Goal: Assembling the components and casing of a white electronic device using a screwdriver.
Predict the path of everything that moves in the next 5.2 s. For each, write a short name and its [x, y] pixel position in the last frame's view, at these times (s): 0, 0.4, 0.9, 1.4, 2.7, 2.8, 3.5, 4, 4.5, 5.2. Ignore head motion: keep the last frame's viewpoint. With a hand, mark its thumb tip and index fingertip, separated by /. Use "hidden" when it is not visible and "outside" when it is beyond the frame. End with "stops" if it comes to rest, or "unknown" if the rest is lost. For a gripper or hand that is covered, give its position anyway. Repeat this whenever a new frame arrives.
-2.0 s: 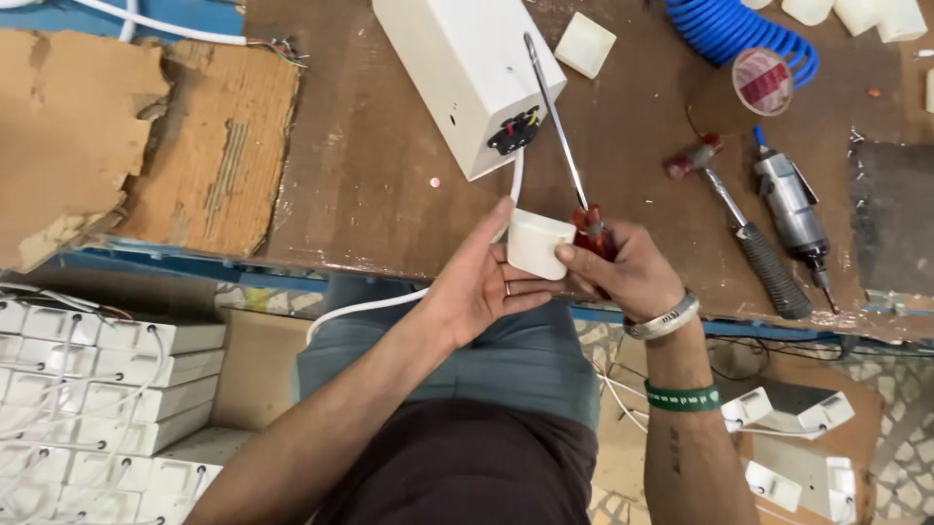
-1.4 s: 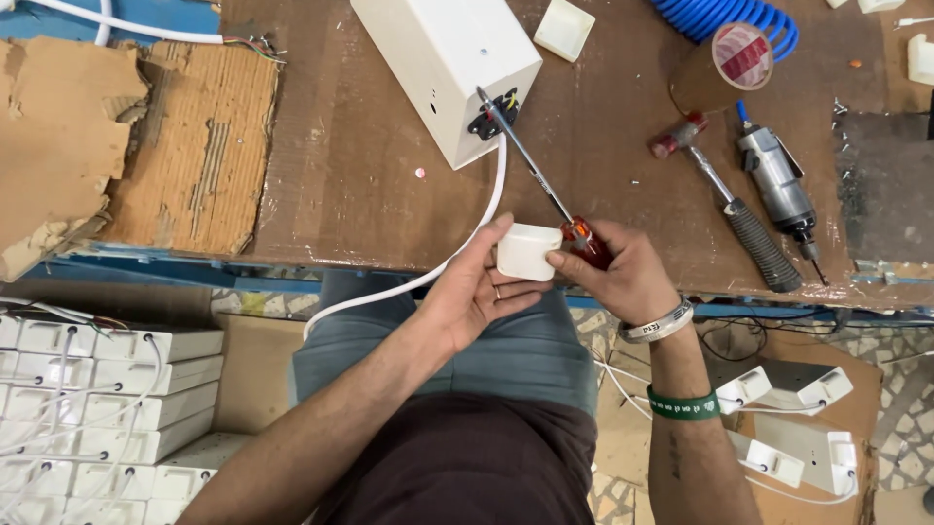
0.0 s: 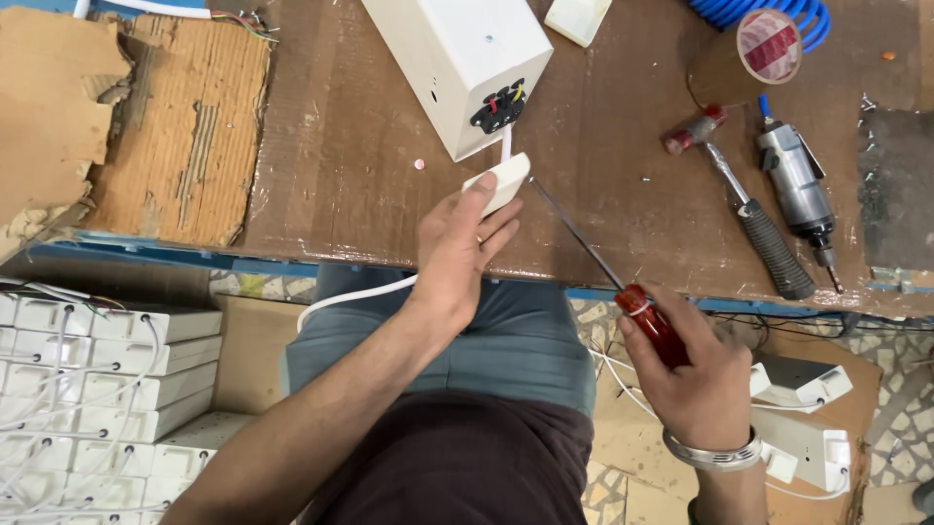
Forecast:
red-handled screwdriver: [616, 281] [629, 249] [625, 224] [618, 237] [611, 234] [614, 234] [611, 237] [565, 273] [547, 260] [572, 257]
small white plastic cover: [499, 182] [527, 142] [516, 116] [517, 114] [515, 115] [515, 115] [515, 115] [513, 117] [514, 112] [532, 119]
left hand: [482, 185]/[499, 179] [524, 149]/[524, 136] [510, 127]/[512, 121] [517, 132]/[531, 135] [574, 156]/[586, 162] [574, 158]/[588, 163] [525, 152]/[536, 159] [458, 132]/[497, 136] [475, 126]/[505, 125] [523, 125]/[513, 116]
right hand: [620, 326]/[647, 284] [634, 296]/[661, 261] [626, 269]/[655, 229] [647, 260]/[621, 271] [618, 289]/[635, 264] [627, 288]/[643, 264] [649, 267]/[597, 278] [592, 322]/[580, 313] [562, 303]/[558, 294] [586, 292]/[588, 276]

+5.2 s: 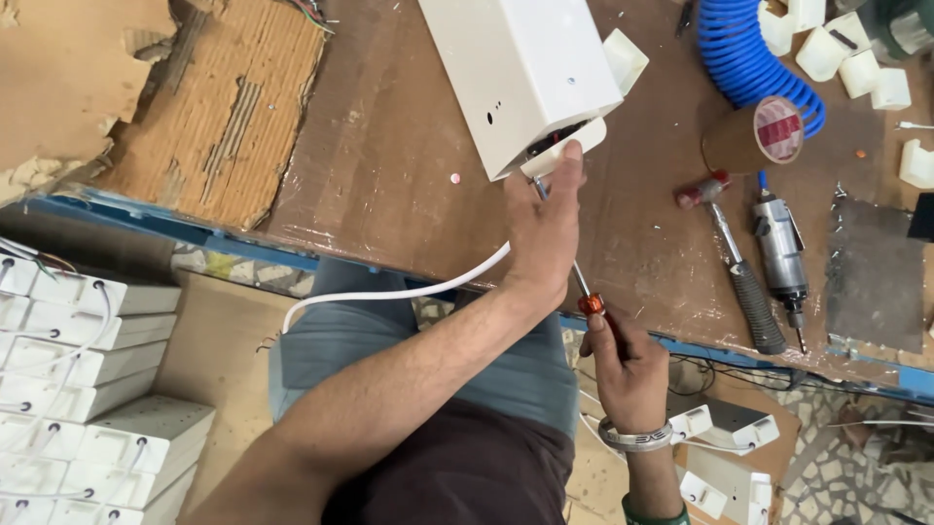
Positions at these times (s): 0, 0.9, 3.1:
white box-shaped electronic device: [522, 76] [522, 76] [516, 135]
red-handled screwdriver: [582, 283] [584, 281] [614, 328]
small white plastic cover: [566, 147] [571, 144] [588, 217]
left hand: [570, 154]/[549, 142] [575, 150]/[564, 153] [622, 61]/[583, 48]
right hand: [594, 319]/[594, 303] [587, 322]/[605, 308] [633, 361]/[628, 354]

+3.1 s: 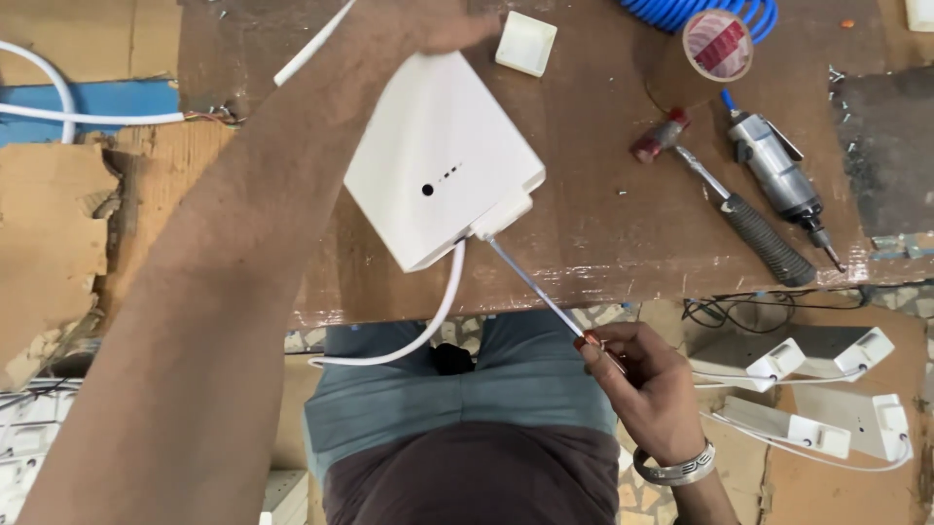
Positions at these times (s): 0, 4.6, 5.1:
white box-shaped electronic device: [430, 146] [373, 111] [377, 115]
red-handled screwdriver: [566, 319] [566, 235] [562, 234]
left hand: [498, 33]/[462, 33] [379, 11]/[343, 24] [383, 15]/[348, 25]
right hand: [590, 350]/[590, 341] [589, 258]/[595, 267] [577, 254]/[588, 247]

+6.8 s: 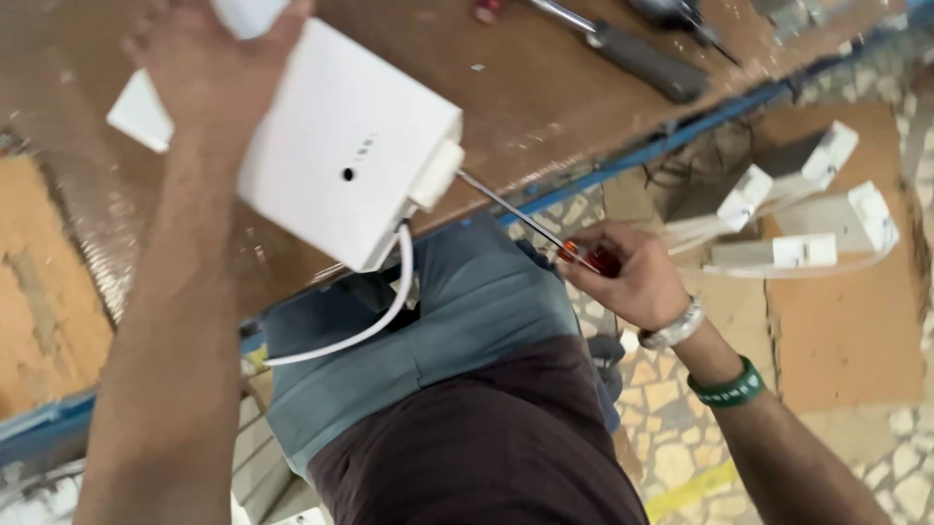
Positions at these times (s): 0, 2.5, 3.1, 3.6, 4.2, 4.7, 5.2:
white box-shaped electronic device: [309, 124] [220, 123] [289, 94] [287, 96] [292, 100] [286, 94] [289, 101]
red-handled screwdriver: [549, 236] [537, 217] [543, 196] [545, 185] [546, 196] [544, 188] [547, 189]
left hand: [298, 22]/outside [637, 493]/[634, 447] [257, 7]/outside [256, 6]/outside [260, 12]/outside [258, 10]/outside [263, 15]/outside
right hand: [567, 260]/[574, 243] [568, 232]/[566, 228] [573, 219]/[565, 233] [568, 209]/[577, 197] [578, 194]/[566, 217] [579, 207]/[569, 219] [571, 209]/[572, 195]

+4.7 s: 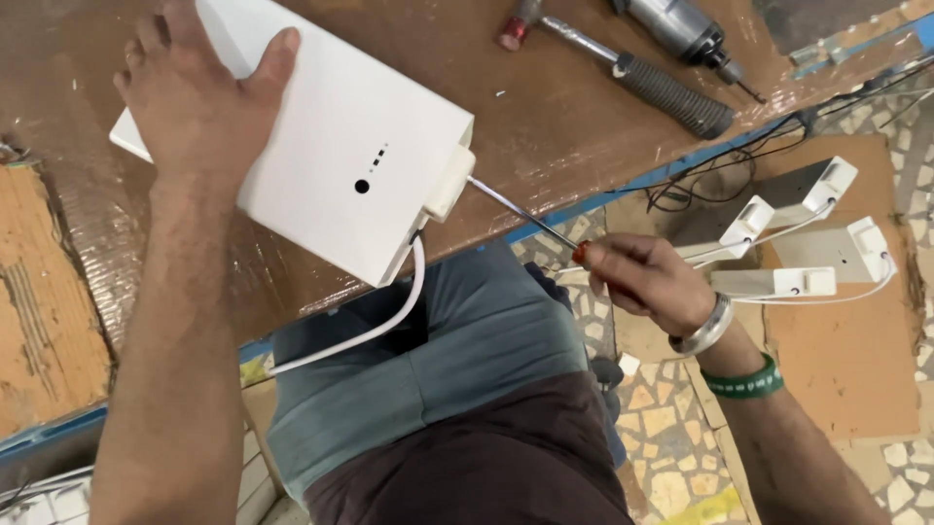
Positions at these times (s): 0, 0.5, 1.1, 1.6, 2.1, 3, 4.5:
white box-shaped electronic device: [311, 137] [314, 144] [315, 147] [309, 157] stops
red-handled screwdriver: [560, 238] [563, 239] [558, 246] [581, 266] [559, 286] [560, 286] [549, 280]
left hand: [289, 56]/outside [295, 61]/outside [295, 64]/outside [289, 68]/[173, 4] [288, 63]/[190, 18] [293, 57]/[186, 15] [290, 69]/[179, 10]
right hand: [596, 259]/[584, 269] [588, 262]/[588, 246] [592, 261]/[585, 264] [614, 296]/[616, 281] [591, 319]/[598, 300] [600, 305]/[591, 308] [577, 310]/[586, 283]

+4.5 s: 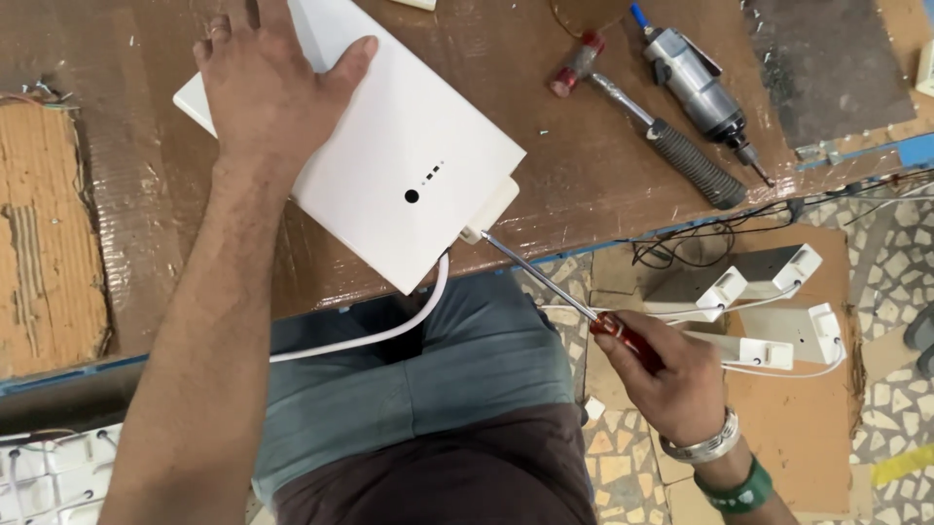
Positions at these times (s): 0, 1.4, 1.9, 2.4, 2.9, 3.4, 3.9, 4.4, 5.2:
red-handled screwdriver: [576, 305] [578, 309] [583, 301] [592, 286] [590, 270] [593, 269] [585, 272] [590, 275] [572, 138]
right hand: [601, 338]/[611, 314] [612, 336]/[614, 315] [608, 328]/[603, 328] [609, 314]/[610, 305] [597, 295]/[622, 277] [605, 299]/[620, 280] [592, 305]/[602, 286] [609, 306]/[605, 296] [531, 227]/[557, 167]

